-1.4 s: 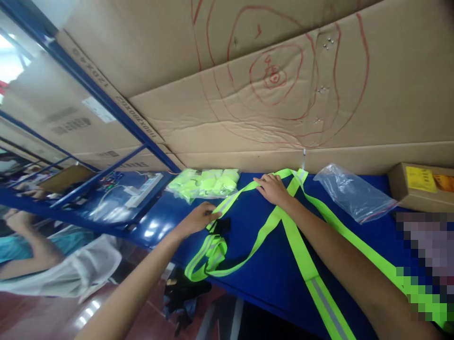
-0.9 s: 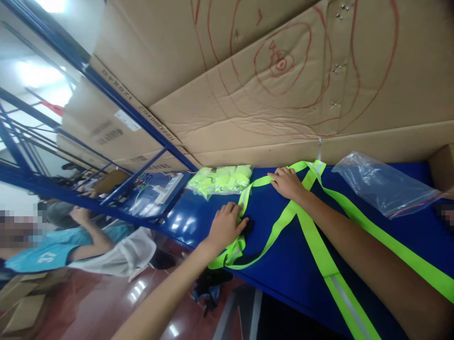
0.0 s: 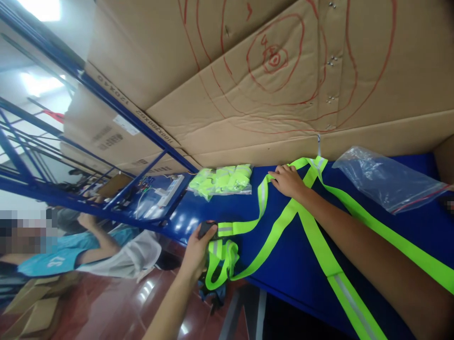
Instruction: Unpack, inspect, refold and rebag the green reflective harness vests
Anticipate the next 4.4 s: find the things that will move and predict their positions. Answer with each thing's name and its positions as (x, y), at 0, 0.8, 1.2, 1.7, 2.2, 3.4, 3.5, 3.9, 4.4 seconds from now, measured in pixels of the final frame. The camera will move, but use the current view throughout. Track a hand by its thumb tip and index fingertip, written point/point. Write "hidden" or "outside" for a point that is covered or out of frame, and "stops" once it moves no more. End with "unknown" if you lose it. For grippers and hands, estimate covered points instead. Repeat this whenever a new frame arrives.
green reflective harness vest: (298, 206) (299, 205) (300, 205) (300, 206) (299, 207) (299, 205) (297, 204) (288, 208) (265, 209)
left hand: (218, 226)/(216, 223) (235, 225)/(238, 224) (218, 216)/(218, 216) (226, 224)/(222, 216) (210, 228)/(210, 224) (224, 243)/(232, 234) (221, 247)/(230, 237) (208, 253)/(214, 245) (207, 260)/(214, 255)
right hand: (272, 180)/(269, 174) (272, 179)/(270, 174) (272, 179)/(270, 174) (272, 179)/(270, 174) (272, 179)/(269, 174) (273, 177)/(271, 172) (274, 177)/(272, 173) (270, 178)/(271, 174) (220, 255)/(225, 244)

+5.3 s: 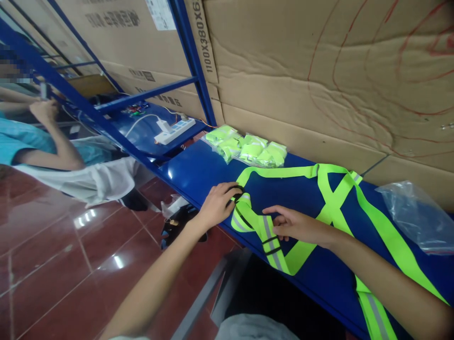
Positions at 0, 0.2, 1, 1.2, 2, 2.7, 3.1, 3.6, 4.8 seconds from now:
green reflective harness vest: (332, 205) (332, 205) (336, 208) (336, 209) (336, 211) (344, 222) (345, 220) (346, 219) (356, 225)
left hand: (230, 201)/(242, 194) (229, 202)/(241, 192) (236, 198)/(241, 191) (232, 199)/(238, 191) (231, 196)/(238, 188) (230, 197)/(238, 187) (228, 197)/(240, 187) (222, 189)/(235, 181) (264, 216)/(267, 197)
right hand: (268, 232)/(260, 216) (261, 213)/(257, 215) (263, 216)/(262, 211) (278, 216)/(265, 209) (283, 239)/(262, 226) (304, 256)/(295, 244) (305, 264)/(304, 265) (300, 259)/(288, 239) outside/(426, 279)

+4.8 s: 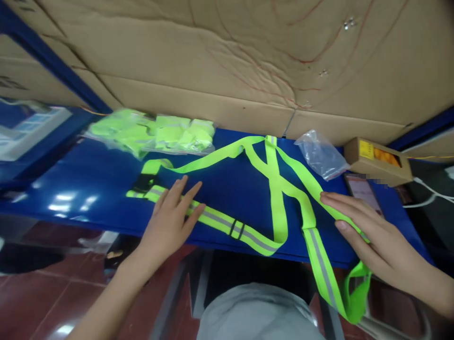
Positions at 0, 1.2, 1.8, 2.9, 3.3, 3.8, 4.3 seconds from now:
green reflective harness vest: (275, 181) (276, 181) (272, 176) (271, 174) (272, 172) (276, 173) (270, 170)
left hand: (198, 206)/(199, 184) (251, 259)/(260, 228) (283, 269)/(291, 240) (338, 215)/(335, 197) (335, 207)/(331, 190) (321, 198)/(323, 191) (238, 146)/(237, 134)
right hand: (338, 228)/(319, 203) (317, 240)/(306, 213) (299, 219)/(288, 200) (347, 259)/(337, 239) (359, 271)/(352, 249) (362, 268)/(352, 244) (293, 166)/(287, 160)

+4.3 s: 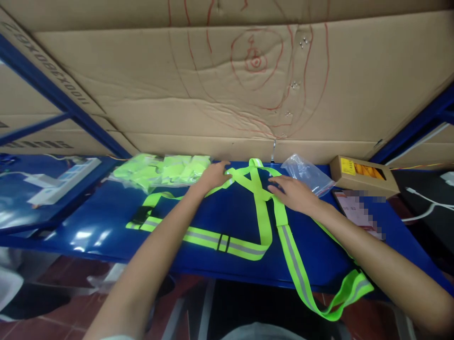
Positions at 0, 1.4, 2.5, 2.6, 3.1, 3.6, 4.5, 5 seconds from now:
green reflective harness vest: (258, 193) (256, 195) (264, 196) (265, 196) (265, 194) (263, 197) (265, 198) (265, 201)
left hand: (229, 174)/(229, 163) (215, 168)/(222, 160) (238, 167)/(238, 162) (248, 176)/(250, 173) (247, 184)/(251, 178) (234, 169)/(241, 166) (237, 173)/(241, 169) (245, 172)/(247, 166)
right hand: (275, 188)/(271, 182) (264, 168)/(264, 168) (277, 162)/(280, 162) (277, 163)/(279, 164) (273, 182)/(264, 181) (263, 186)/(257, 187) (265, 174)/(267, 171) (258, 169)/(263, 172)

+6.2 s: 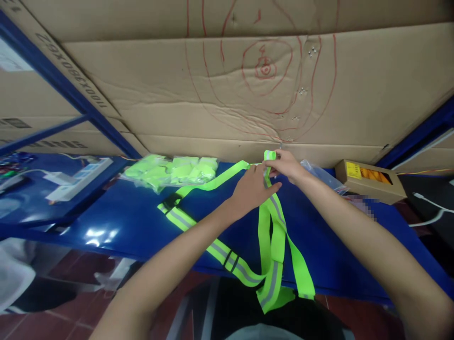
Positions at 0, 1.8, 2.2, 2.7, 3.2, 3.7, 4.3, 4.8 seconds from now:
green reflective harness vest: (270, 212) (231, 160) (242, 183) (242, 195) (242, 198) (247, 198) (245, 202) (259, 203)
right hand: (261, 164)/(268, 161) (334, 147)/(314, 135) (282, 157)/(286, 160) (282, 173)/(284, 174) (260, 173)/(251, 166) (270, 172)/(273, 175) (267, 177)/(258, 176) (267, 176)/(270, 171)

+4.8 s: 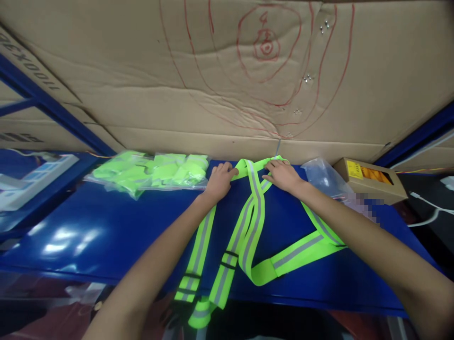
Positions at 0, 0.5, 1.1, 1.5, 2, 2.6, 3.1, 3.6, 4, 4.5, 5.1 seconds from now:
green reflective harness vest: (255, 206) (247, 203) (245, 202) (245, 207) (240, 196) (236, 227) (236, 213) (244, 206) (253, 201) (257, 201) (241, 204)
left hand: (225, 181)/(237, 175) (243, 172)/(230, 172) (240, 171)/(225, 167) (238, 169)/(224, 165) (236, 167)/(225, 165) (194, 246)/(199, 232) (190, 255)/(194, 240) (185, 258)/(183, 242) (176, 267)/(179, 250) (167, 282)/(175, 263) (193, 283)/(207, 256)
right hand: (263, 176)/(266, 171) (258, 180)/(255, 168) (267, 173)/(262, 164) (202, 298)/(193, 273) (210, 240)/(200, 222) (214, 216)/(207, 208) (251, 203)/(238, 206) (235, 243)/(231, 232) (243, 219)/(241, 204) (226, 232)/(232, 208) (254, 223)/(245, 202)

